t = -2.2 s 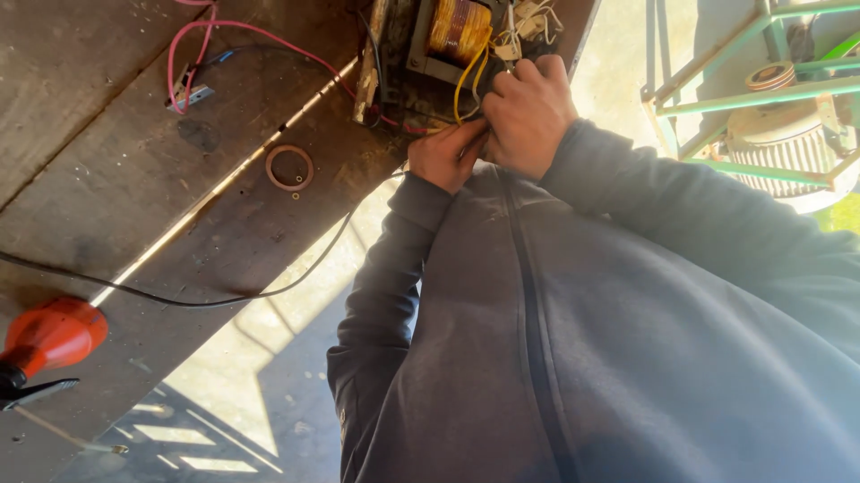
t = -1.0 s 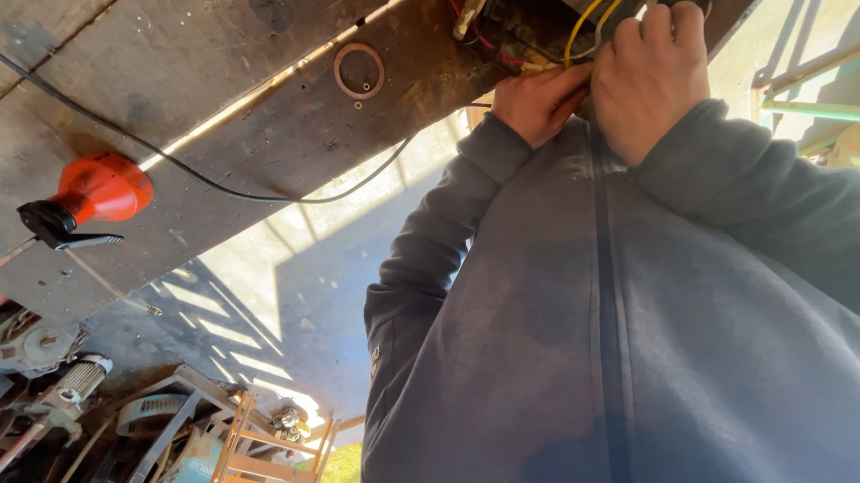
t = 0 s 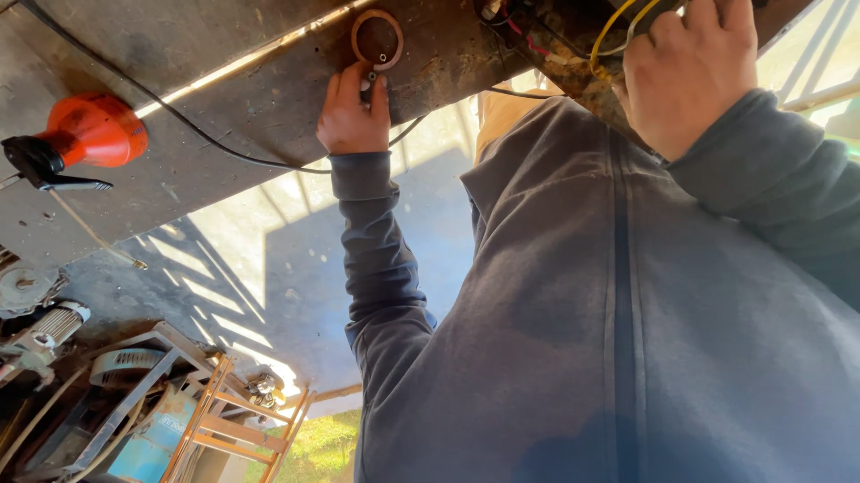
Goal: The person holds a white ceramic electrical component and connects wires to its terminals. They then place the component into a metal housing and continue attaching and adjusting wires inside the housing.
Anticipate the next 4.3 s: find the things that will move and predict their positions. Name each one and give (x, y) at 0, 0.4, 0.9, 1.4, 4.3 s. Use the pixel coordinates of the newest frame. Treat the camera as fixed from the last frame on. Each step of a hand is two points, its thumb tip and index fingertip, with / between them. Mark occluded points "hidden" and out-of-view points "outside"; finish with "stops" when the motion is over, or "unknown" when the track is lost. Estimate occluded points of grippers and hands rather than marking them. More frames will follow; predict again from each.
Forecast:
yellow wire: (609, 23) (609, 23) (620, 38) (623, 33) (565, 50)
left hand: (381, 77)/(369, 64) (565, 114)/(571, 85) (591, 114)/(594, 96) (595, 113)/(598, 94) (567, 118)/(556, 108)
right hand: (625, 77)/(662, 58) (624, 87)/(650, 67) (626, 101)/(661, 65) (632, 94)/(665, 78) outside

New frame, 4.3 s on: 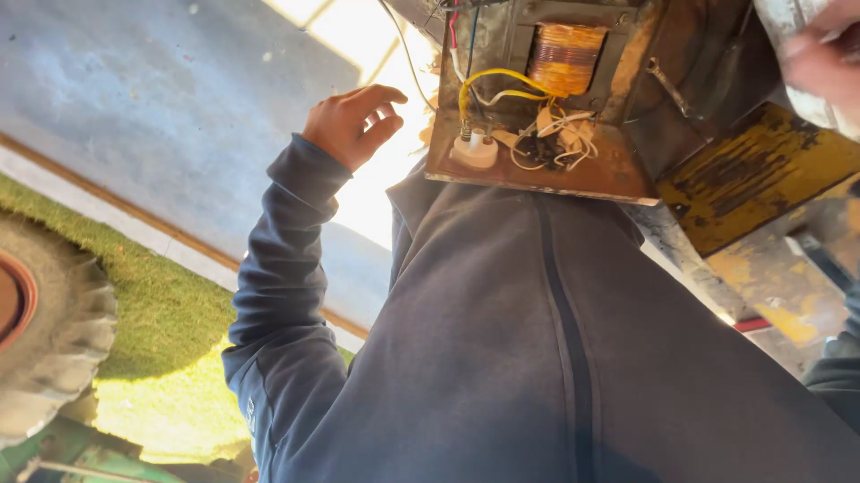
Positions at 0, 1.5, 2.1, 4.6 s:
left hand: (397, 117)/(401, 100) (390, 110)/(402, 99) (378, 98)/(387, 96) (403, 14)/(394, 16)
right hand: (797, 94)/(807, 93) (442, 115)/(424, 103) (456, 150)/(445, 126) (455, 123)/(460, 119)

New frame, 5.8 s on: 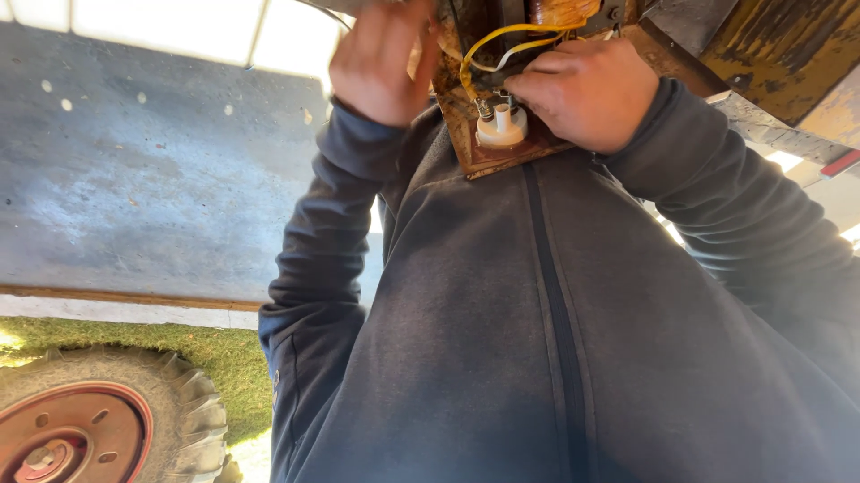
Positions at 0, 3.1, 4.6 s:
yellow wire: (493, 34) (493, 34) (527, 47)
left hand: (438, 29)/(432, 12) (506, 137)/(522, 114) (501, 147)/(525, 104)
right hand: (525, 98)/(515, 85) outside (574, 127)/(558, 115)

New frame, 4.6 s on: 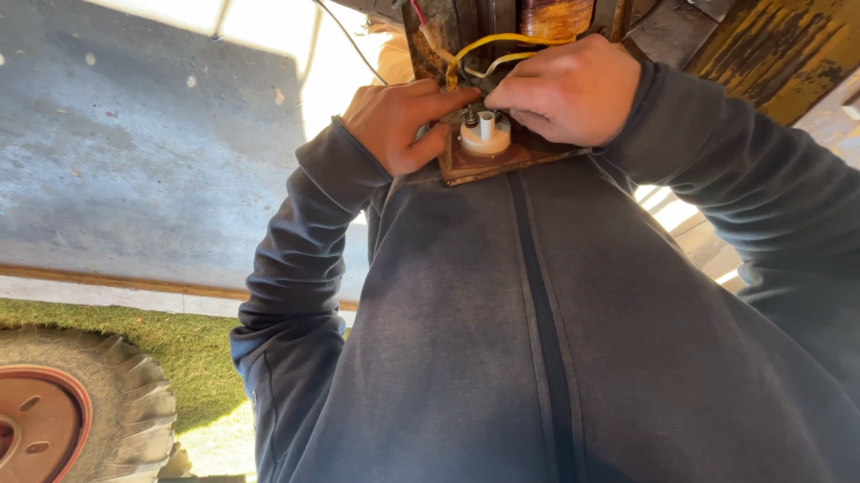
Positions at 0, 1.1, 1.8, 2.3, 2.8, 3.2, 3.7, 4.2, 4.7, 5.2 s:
yellow wire: (486, 39) (444, 60) (459, 41) (430, 34) (425, 34) (429, 41) (438, 43) (438, 37) (442, 41) (437, 47)
left hand: (442, 129)/(469, 88) (409, 145)/(428, 105) (419, 125)/(449, 84) (407, 122)/(431, 78) (406, 117)/(427, 77) (407, 124)/(428, 82) (414, 112)/(431, 86) (418, 106)/(428, 84) (423, 108)/(432, 86) (418, 115)/(432, 92)

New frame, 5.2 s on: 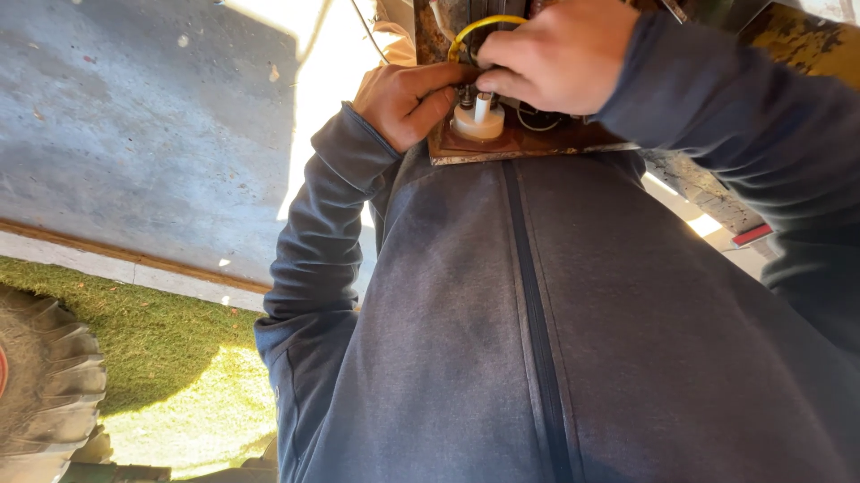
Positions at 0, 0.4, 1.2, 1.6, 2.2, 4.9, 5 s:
yellow wire: (478, 23) (480, 19) (479, 29) (483, 31) (484, 31) (557, 31) (557, 31)
small metal nut: hidden (490, 84) hidden hidden (484, 97) (517, 95) (517, 95)
left hand: (447, 91)/(464, 70) (445, 90)/(464, 66) (444, 94)/(463, 75) (445, 94)/(464, 75) (444, 97)/(465, 77) outside outside
right hand: (492, 88)/(504, 64) (500, 89)/(502, 61) (488, 107)/(485, 73) (491, 101)/(497, 76) (502, 106)/(498, 88) outside (845, 2)/outside

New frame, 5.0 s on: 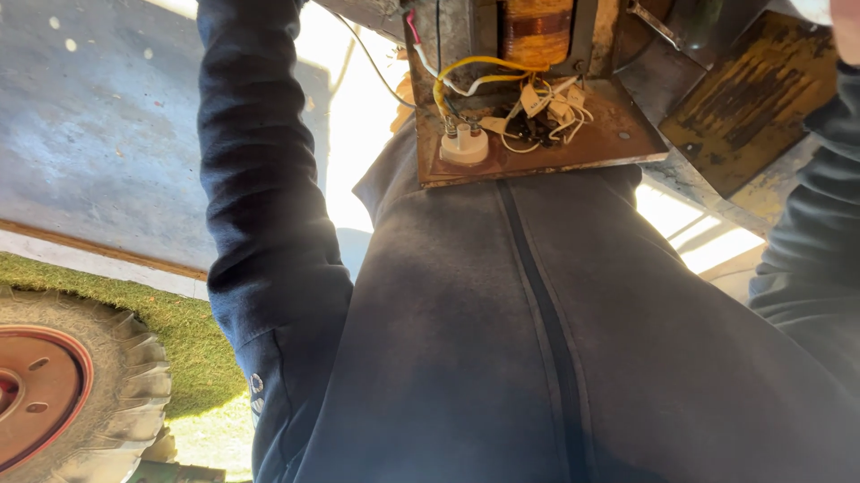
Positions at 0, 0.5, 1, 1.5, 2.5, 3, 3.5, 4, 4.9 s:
yellow wire: (466, 60) (466, 60) (466, 60) (424, 41) (425, 43) (426, 51) (426, 47) (425, 41) (420, 38)
left hand: (321, 24)/(320, 16) (385, 89)/(377, 83) (405, 90)/(393, 77) (397, 98)/(406, 76) (409, 102)/(423, 89) (415, 105)/(431, 89) (409, 102)/(431, 88) (409, 97)/(430, 81) (396, 96)/(426, 85)
right hand: (785, 19)/(775, 10) (457, 117)/(444, 88) (411, 92)/(415, 74) (442, 88)/(445, 67) (449, 101)/(448, 84) (445, 108)/(443, 88) (444, 91)/(451, 78) (452, 93)/(447, 73) (449, 100)/(436, 70)

